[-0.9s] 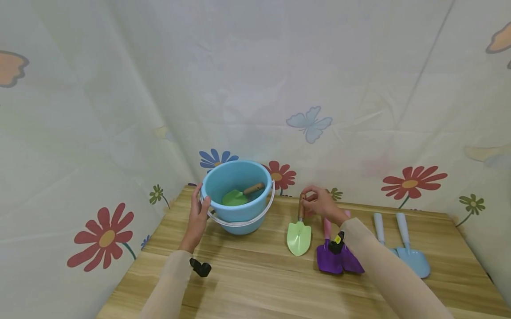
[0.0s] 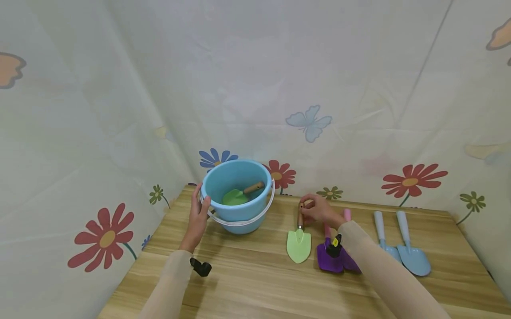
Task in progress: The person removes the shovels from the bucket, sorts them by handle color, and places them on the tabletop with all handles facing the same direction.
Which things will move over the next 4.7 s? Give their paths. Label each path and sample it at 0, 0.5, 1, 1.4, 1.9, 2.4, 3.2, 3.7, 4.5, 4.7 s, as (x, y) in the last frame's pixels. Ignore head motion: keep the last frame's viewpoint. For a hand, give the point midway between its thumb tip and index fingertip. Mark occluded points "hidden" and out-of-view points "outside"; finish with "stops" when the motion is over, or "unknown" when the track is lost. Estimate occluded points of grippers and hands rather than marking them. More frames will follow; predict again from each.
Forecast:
right hand: (294, 206) (292, 210) (292, 211) (292, 211) (293, 212) (294, 211) (295, 211) (299, 197) (293, 185) (292, 181)

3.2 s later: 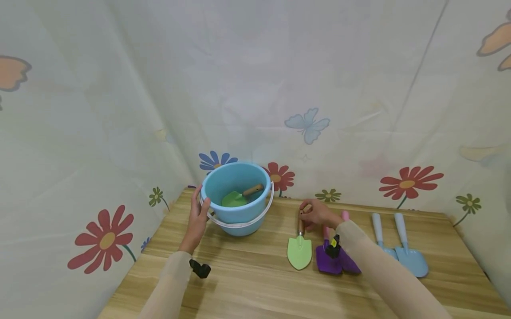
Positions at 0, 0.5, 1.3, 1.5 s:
right hand: (294, 212) (298, 199) (292, 187) (291, 183)

